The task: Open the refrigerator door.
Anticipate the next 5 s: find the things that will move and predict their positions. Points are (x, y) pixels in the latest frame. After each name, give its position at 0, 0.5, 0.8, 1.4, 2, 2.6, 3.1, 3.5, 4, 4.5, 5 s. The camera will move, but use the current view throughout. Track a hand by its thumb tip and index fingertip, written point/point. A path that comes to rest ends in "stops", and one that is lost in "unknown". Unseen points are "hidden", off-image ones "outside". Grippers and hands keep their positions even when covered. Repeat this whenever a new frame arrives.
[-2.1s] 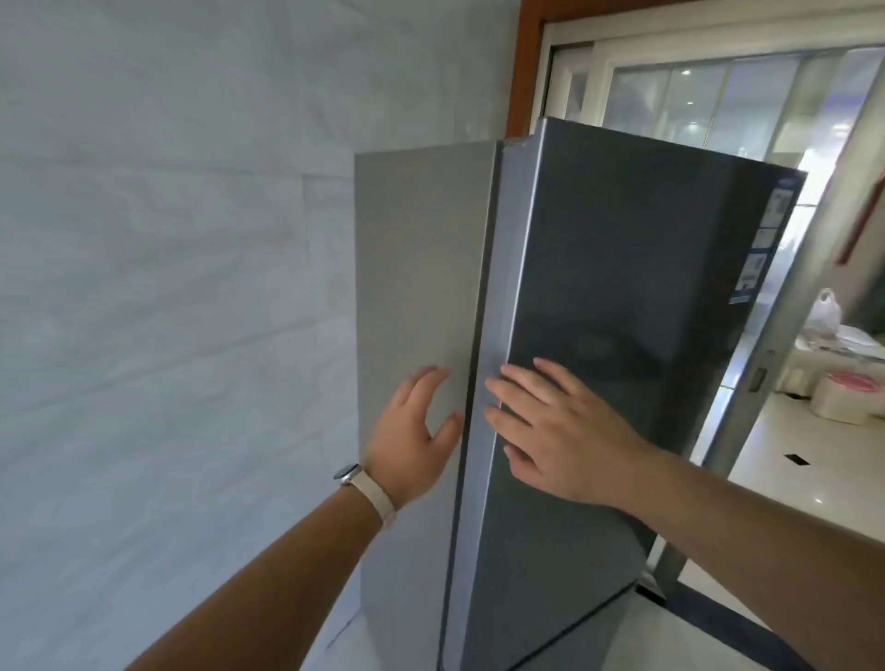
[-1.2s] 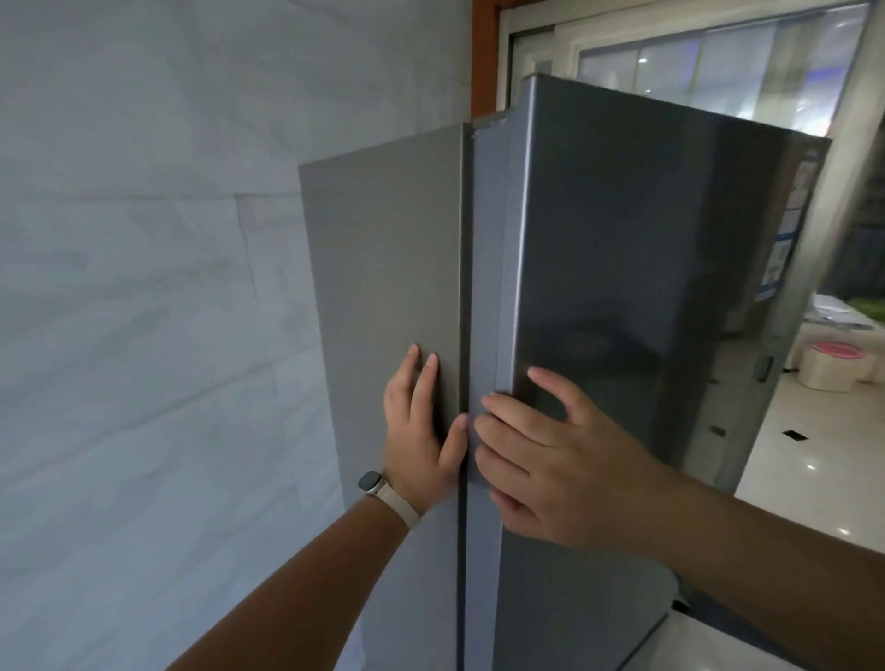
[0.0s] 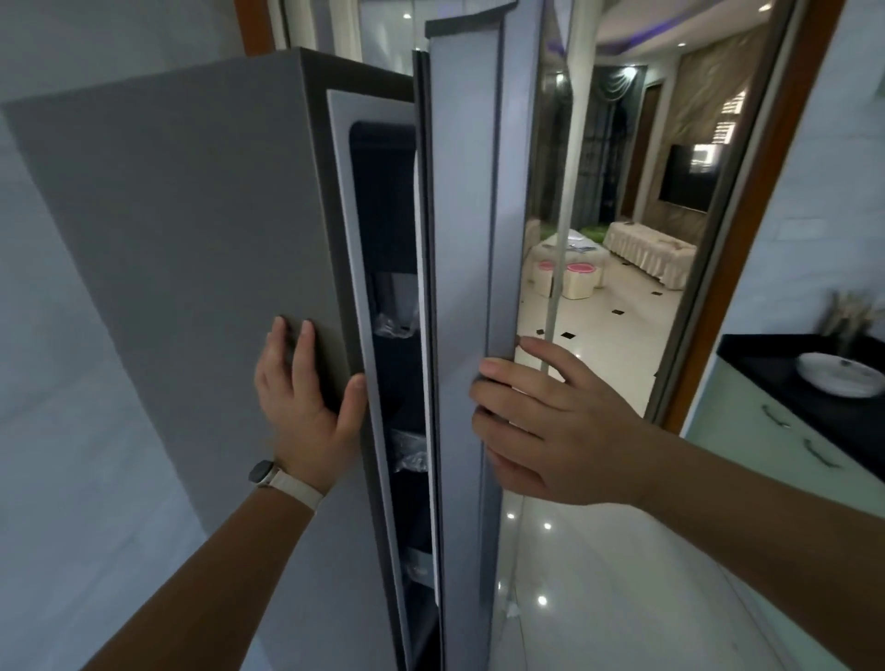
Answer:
gray upper refrigerator door: (491, 360) (566, 379) (606, 395) (688, 363) (766, 330) (723, 304) (672, 286) (645, 283) (638, 281) (650, 275) (675, 268)
left hand: (356, 369)/(303, 323) (444, 370)/(435, 313) (563, 359)/(554, 276) (747, 341)/(732, 273) (878, 313)/(866, 254) (802, 283)/(815, 230) (759, 256)/(770, 217) (731, 240)/(745, 210) (701, 239)/(727, 211) (724, 257)/(745, 228) (809, 347)/(817, 321)
right hand: (491, 431)/(483, 407) (586, 447)/(589, 421) (679, 463)/(694, 404) (808, 450)/(839, 386) outside (825, 417)/(818, 379) (799, 378)/(805, 343) (774, 351)/(782, 323) (741, 337)/(743, 314) (748, 336)/(746, 314) (877, 375)/outside

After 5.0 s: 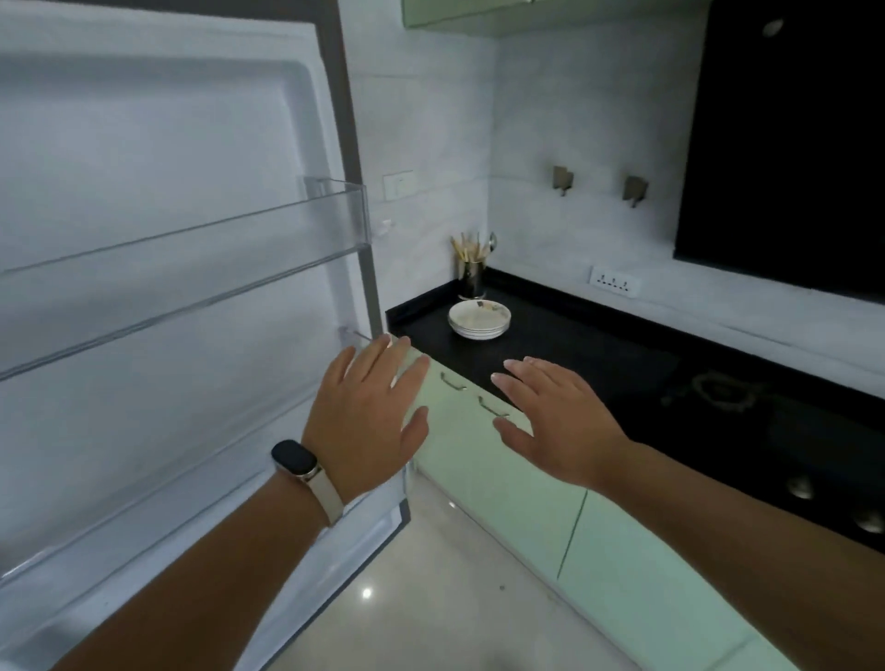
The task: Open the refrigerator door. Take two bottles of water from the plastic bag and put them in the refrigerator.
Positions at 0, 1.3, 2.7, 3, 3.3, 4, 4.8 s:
left hand: (418, 411)/(415, 362) outside outside unknown
right hand: (497, 420)/(496, 375) outside unknown

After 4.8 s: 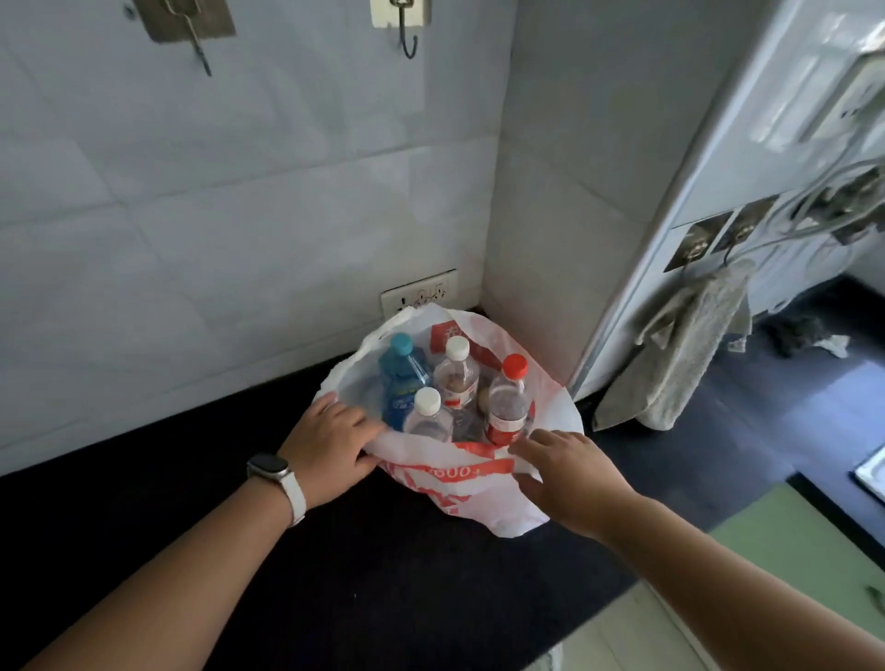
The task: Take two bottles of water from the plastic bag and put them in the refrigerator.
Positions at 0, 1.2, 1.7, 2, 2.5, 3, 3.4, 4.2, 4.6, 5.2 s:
white plastic bag with red print: (449, 436) (450, 456) (452, 457) stops
clear water bottle with white cap: (429, 425) (429, 425) (429, 425) (429, 425) (431, 433) (437, 418) (429, 409) (482, 487) (550, 566) outside
clear water bottle with red cap: (507, 405) (507, 405) (507, 405) (507, 405) (508, 399) (511, 396) (515, 384) (558, 446) (601, 477) outside
left hand: (379, 460)/(381, 437) (363, 468)/(361, 468) (378, 475)/(376, 468) (403, 458)/(399, 438) (454, 456)/(418, 416) (458, 440)/(424, 411) (450, 428)/(416, 393) (498, 476)/(455, 433) (542, 539)/(474, 505) outside
right hand: (512, 471)/(504, 448) (529, 495)/(524, 484) (519, 489)/(519, 475) (516, 464)/(525, 444) (495, 431)/(526, 389) (491, 421)/(513, 384) (491, 417)/(513, 383) (521, 470)/(543, 430) (562, 507)/(554, 447) outside

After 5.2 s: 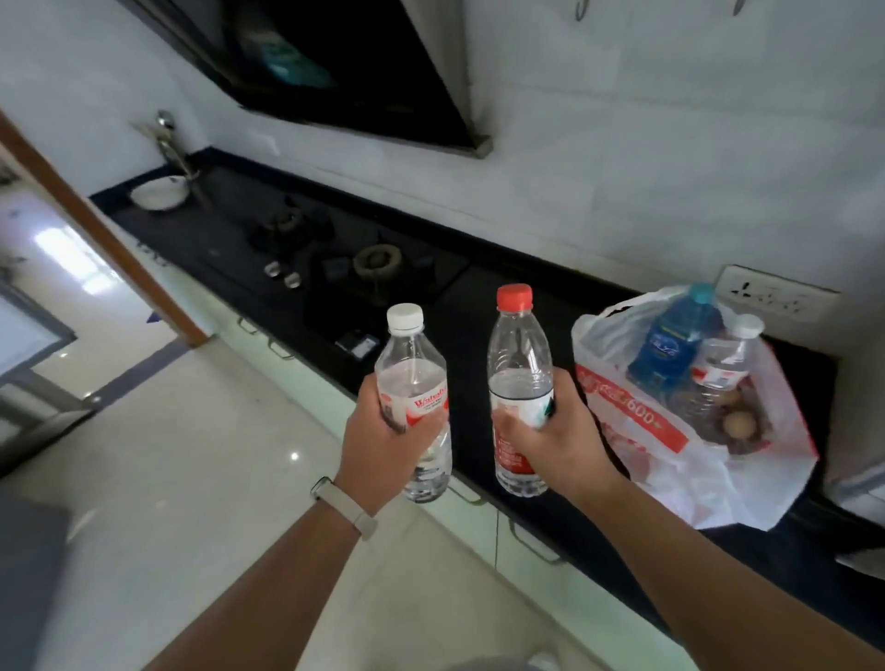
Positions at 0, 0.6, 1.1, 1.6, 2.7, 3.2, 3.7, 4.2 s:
clear water bottle with white cap: (415, 405) (69, 516) outside outside outside outside outside outside
clear water bottle with red cap: (520, 393) (199, 454) outside outside outside outside outside outside
left hand: (441, 414)/(412, 374) (99, 519)/(40, 502) outside outside outside outside outside outside
right hand: (496, 413)/(524, 374) (154, 493)/(181, 443) outside outside outside outside outside outside

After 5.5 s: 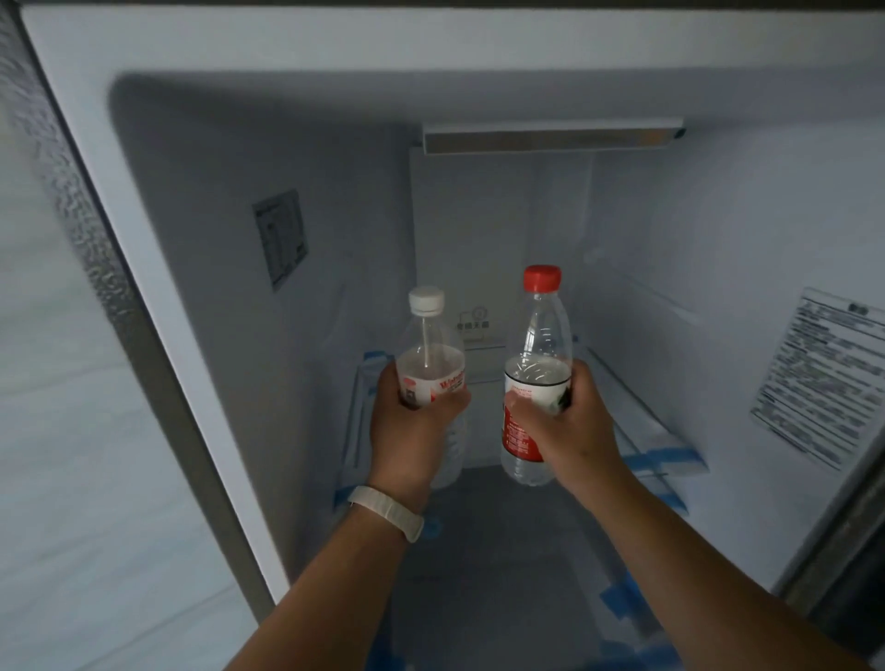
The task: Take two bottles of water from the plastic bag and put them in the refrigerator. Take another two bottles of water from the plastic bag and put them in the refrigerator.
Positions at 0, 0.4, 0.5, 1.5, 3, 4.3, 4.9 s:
clear water bottle with white cap: (433, 387) (437, 354) (438, 347) (424, 303) (427, 340) hidden hidden
clear water bottle with red cap: (535, 378) (503, 353) (498, 349) (477, 304) (489, 330) hidden hidden
left hand: (463, 390)/(433, 358) (460, 368)/(432, 339) (461, 365)/(434, 336) (437, 325)/(413, 302) (475, 518)/(456, 479) unknown
right hand: (508, 398)/(533, 366) (474, 379)/(501, 349) (468, 374)/(497, 345) (459, 326)/(480, 304) (524, 493)/(512, 448) unknown

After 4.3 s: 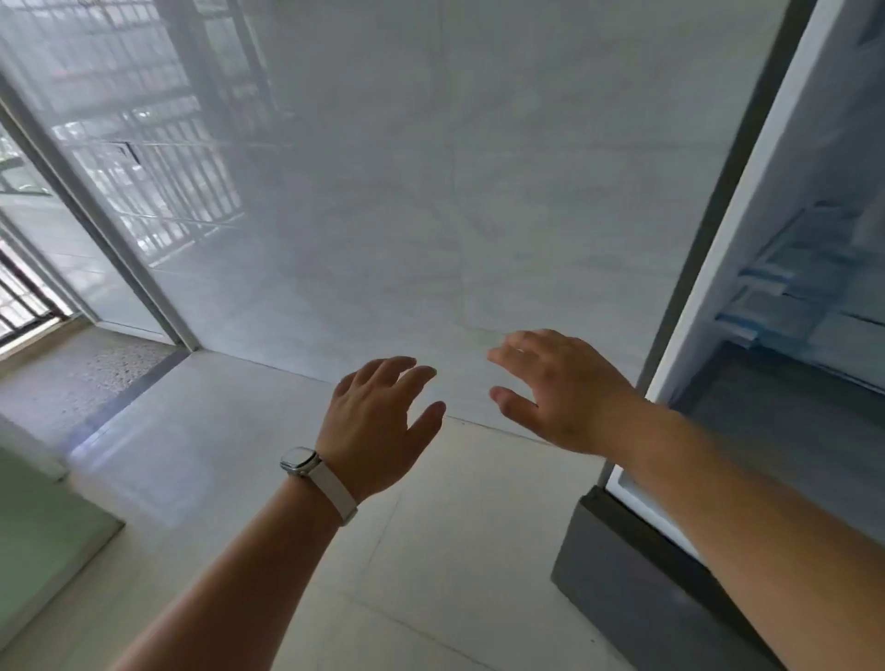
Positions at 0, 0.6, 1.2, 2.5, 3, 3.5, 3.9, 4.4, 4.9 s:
left hand: (440, 404)/(428, 378) (61, 479)/(74, 453) outside outside outside outside unknown
right hand: (494, 387)/(495, 363) (107, 452)/(142, 420) outside outside outside outside outside outside unknown

